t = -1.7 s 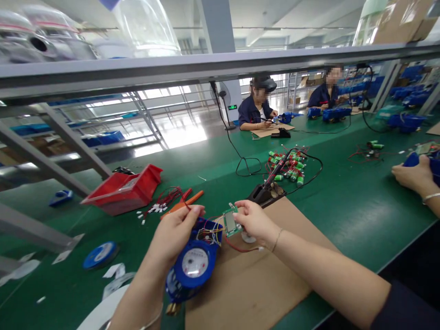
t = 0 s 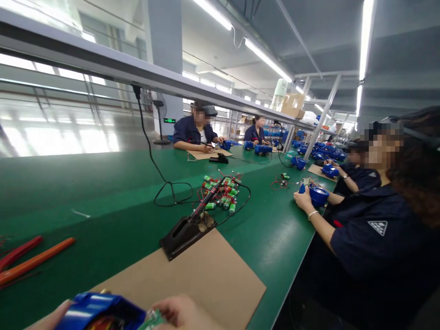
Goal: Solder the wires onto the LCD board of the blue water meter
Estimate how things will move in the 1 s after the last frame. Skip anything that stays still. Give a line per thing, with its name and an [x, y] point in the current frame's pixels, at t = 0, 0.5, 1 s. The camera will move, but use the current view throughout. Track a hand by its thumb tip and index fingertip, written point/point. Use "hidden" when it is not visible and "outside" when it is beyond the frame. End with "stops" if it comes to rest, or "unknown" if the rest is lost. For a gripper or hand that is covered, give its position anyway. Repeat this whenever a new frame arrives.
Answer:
green LCD circuit board: [153, 321] outside outside
right hand: outside/[143, 318] [165, 328]/[171, 307] outside/[165, 306]

